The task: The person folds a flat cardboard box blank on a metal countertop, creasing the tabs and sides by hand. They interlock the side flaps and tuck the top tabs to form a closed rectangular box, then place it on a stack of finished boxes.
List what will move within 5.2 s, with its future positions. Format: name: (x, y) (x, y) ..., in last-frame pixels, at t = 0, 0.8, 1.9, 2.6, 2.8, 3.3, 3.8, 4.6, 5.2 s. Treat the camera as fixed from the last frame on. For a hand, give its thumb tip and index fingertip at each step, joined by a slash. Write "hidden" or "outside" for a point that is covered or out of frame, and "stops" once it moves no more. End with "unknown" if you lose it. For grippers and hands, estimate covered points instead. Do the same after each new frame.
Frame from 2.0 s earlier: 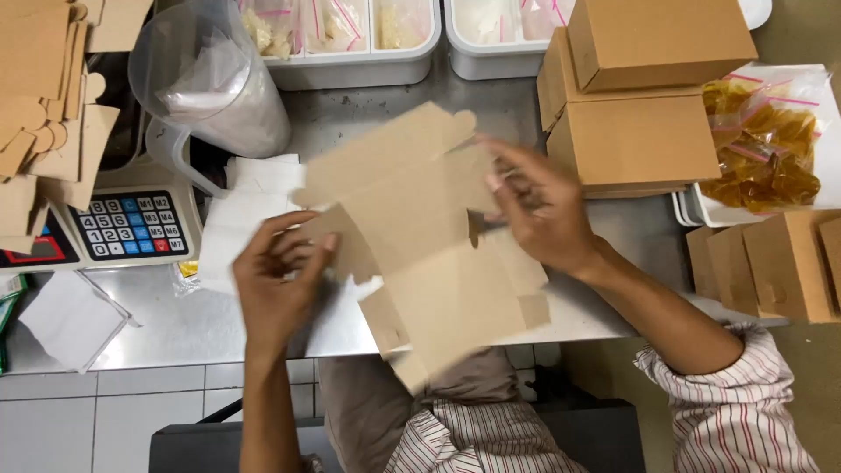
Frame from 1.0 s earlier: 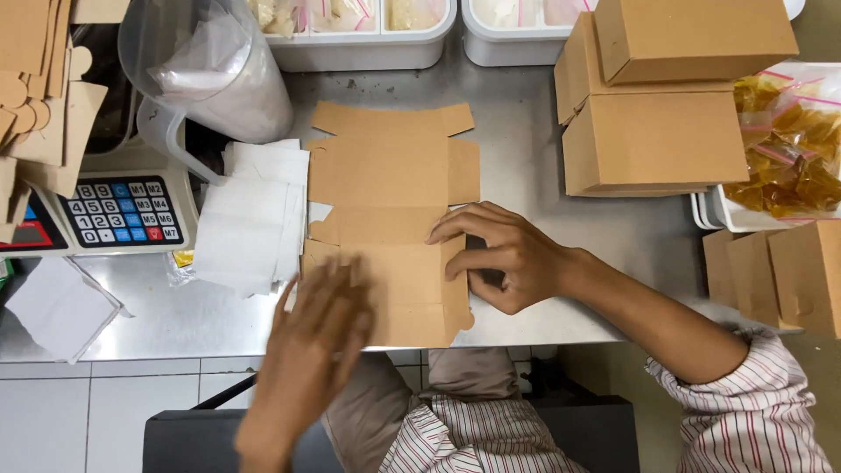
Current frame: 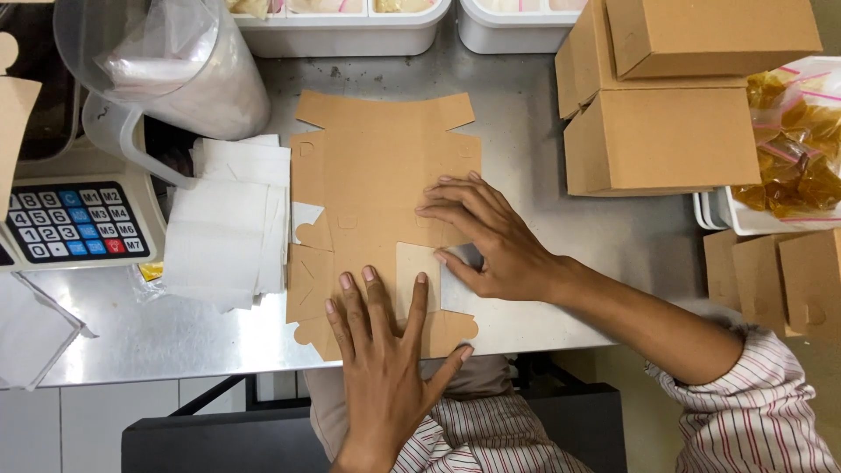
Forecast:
flat cardboard box blank: (381, 221) (382, 223) (409, 229) (420, 224) stops
left hand: (472, 347)/(423, 272) (472, 345)/(421, 273) (388, 330)/(322, 291) (421, 347)/(416, 306) (382, 306)/(386, 277) (385, 288)/(375, 253) (381, 323)/(377, 251) (379, 314)/(378, 250) (382, 326)/(394, 267)
right hand: (437, 254)/(421, 213) (434, 301)/(411, 221) (466, 253)/(416, 229) (474, 249)/(408, 248) (477, 254)/(405, 257) (473, 255)/(401, 259) (464, 251)/(404, 263) (465, 251)/(403, 262) (485, 273)/(437, 272)

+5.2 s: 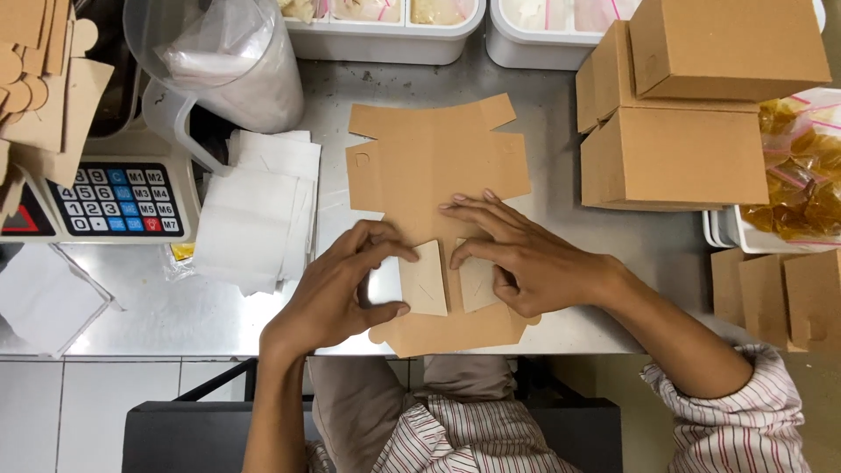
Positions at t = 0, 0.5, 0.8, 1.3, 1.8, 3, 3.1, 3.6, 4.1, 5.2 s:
flat cardboard box blank: (440, 223) (431, 230) (434, 237) (424, 244) (451, 270) (440, 255) (438, 255) (432, 270) (385, 232) (377, 232)
left hand: (401, 318)/(416, 263) (399, 316)/(401, 259) (380, 309)/(368, 300) (314, 319)/(270, 348) (393, 323)/(368, 331) (484, 388)/(467, 292) (440, 380)/(453, 303) (393, 382)/(417, 359) (269, 280)/(318, 277) (463, 310)/(459, 193)
right hand: (502, 274)/(456, 270) (524, 273)/(515, 270) (515, 276)/(524, 275) (534, 259)/(538, 233) (530, 276)/(517, 274) (486, 223)/(481, 193) (485, 224)/(480, 194) (498, 205)/(491, 194) (502, 210)/(506, 153) (484, 228)/(474, 180)

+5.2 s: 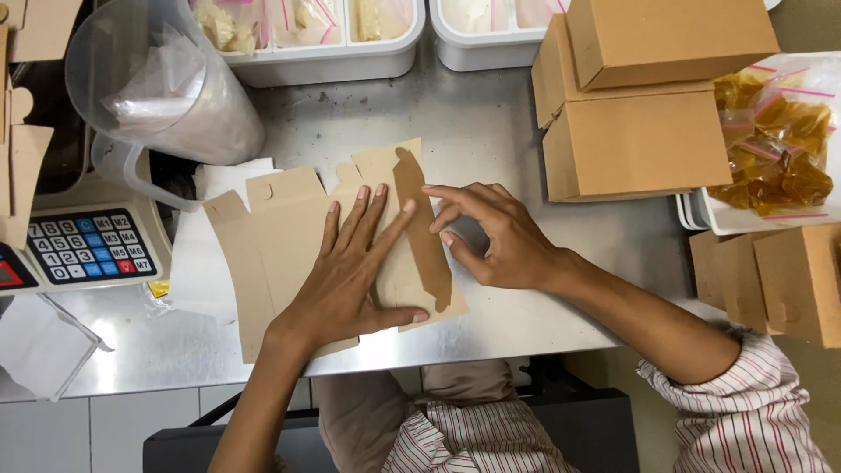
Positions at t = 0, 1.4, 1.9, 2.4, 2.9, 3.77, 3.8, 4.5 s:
left hand: (431, 320)/(413, 205) (411, 305)/(420, 254) stops
right hand: (444, 237)/(425, 191) (422, 319)/(396, 219) (432, 248)/(423, 179) (436, 228)/(430, 171) (425, 310)/(398, 215) (430, 252)/(417, 187) (430, 257)/(414, 189) (423, 309)/(399, 210)

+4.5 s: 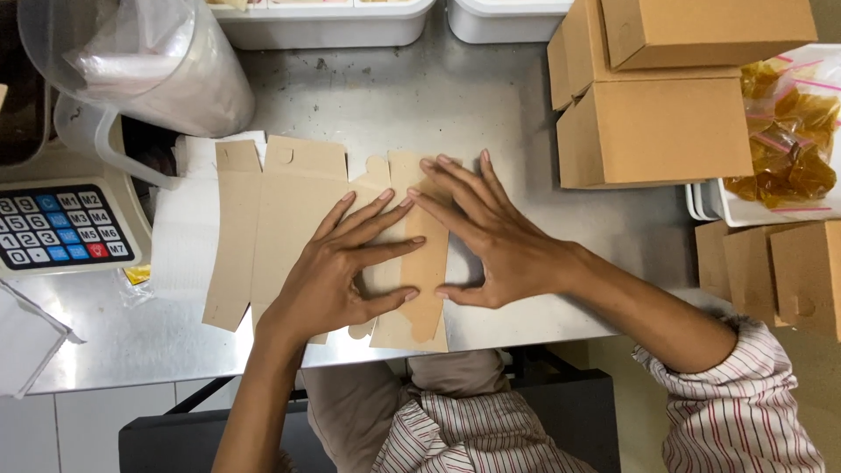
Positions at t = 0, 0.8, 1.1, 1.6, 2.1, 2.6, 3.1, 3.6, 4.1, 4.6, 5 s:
flat cardboard box blank: (328, 242) (328, 245) (329, 246) (328, 250) (331, 248) (348, 249) (374, 240) (398, 204) (398, 196) (396, 194) (399, 189)
left hand: (419, 296)/(427, 242) (418, 299)/(427, 245) (418, 298)/(427, 243) (413, 283)/(425, 239) (423, 302)/(415, 221) (424, 298)/(415, 224) (434, 299)/(429, 234) (427, 284)/(408, 233) (454, 299)/(401, 228) stops
right hand: (432, 298)/(412, 193) (451, 198)/(440, 147) (442, 236)/(430, 170) (432, 310)/(403, 214) (486, 207)/(461, 211) (500, 199)/(470, 155) (516, 224)/(495, 219) (470, 299)/(490, 288) (462, 278)/(445, 270) (463, 280)/(414, 247) (466, 293)/(415, 247)

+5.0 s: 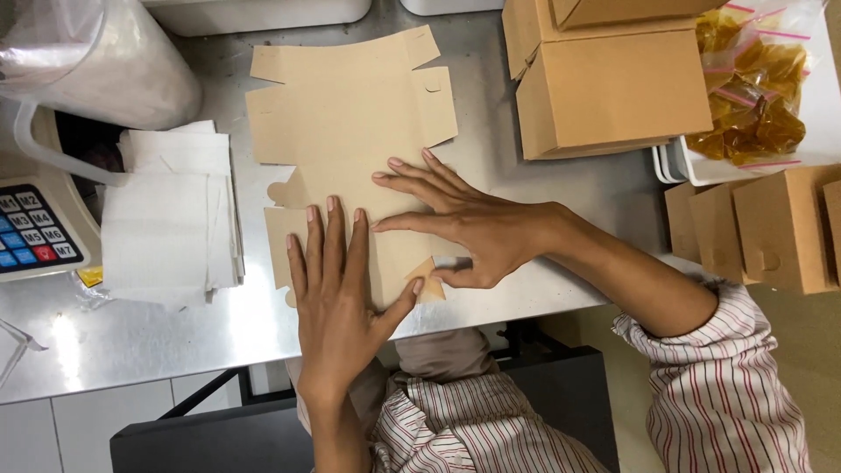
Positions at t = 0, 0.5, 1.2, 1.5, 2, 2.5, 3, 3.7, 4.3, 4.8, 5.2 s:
left hand: (418, 280)/(360, 209) (420, 279)/(359, 210) (418, 278)/(359, 211) (317, 297)/(293, 281) (339, 317)/(315, 299) (341, 315)/(342, 294) (336, 261)/(326, 246) (336, 308)/(331, 242) (335, 295)/(332, 242) (339, 301)/(338, 251) (336, 274)/(339, 252)
right hand: (432, 273)/(373, 227) (432, 289)/(371, 225) (435, 288)/(365, 231) (441, 290)/(365, 231) (420, 261)/(347, 234) (358, 264)/(336, 208) (357, 263)/(333, 207) (358, 262)/(340, 210) (369, 236)/(345, 214) (457, 224)/(445, 213) (454, 232)/(441, 212)

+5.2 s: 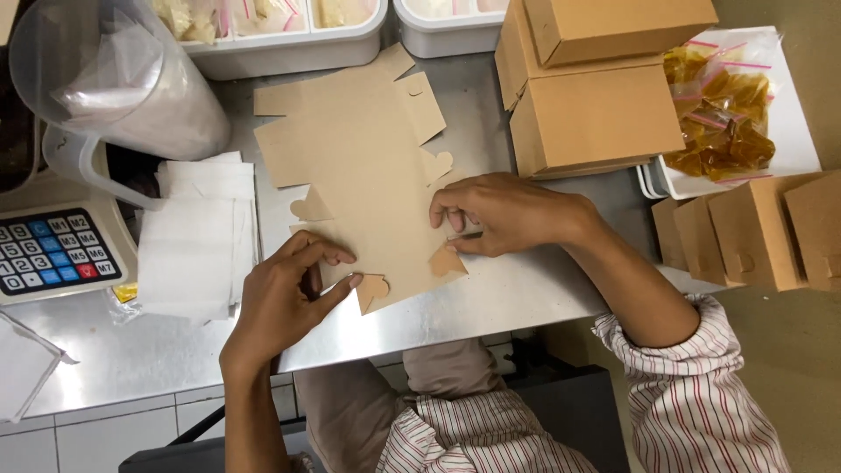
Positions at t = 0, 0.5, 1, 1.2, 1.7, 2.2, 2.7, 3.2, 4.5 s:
flat cardboard box blank: (361, 180) (362, 181) (358, 177) (356, 171) (356, 166) (355, 167) (355, 166) (352, 163) (357, 170)
left hand: (350, 288)/(352, 267) (351, 329)/(360, 286) (349, 307)/(346, 283) (344, 289)/(344, 279) (330, 253)/(320, 243) (399, 264)/(417, 228) (455, 272)/(418, 225) (452, 274)/(430, 230) (457, 274)/(432, 229)
right hand: (459, 247)/(446, 229) (475, 271)/(450, 260) (474, 246)/(460, 234) (467, 239)/(460, 230) (454, 230)/(449, 198) (450, 234)/(412, 181) (448, 238)/(415, 185) (446, 232)/(413, 177) (444, 231)/(410, 174)

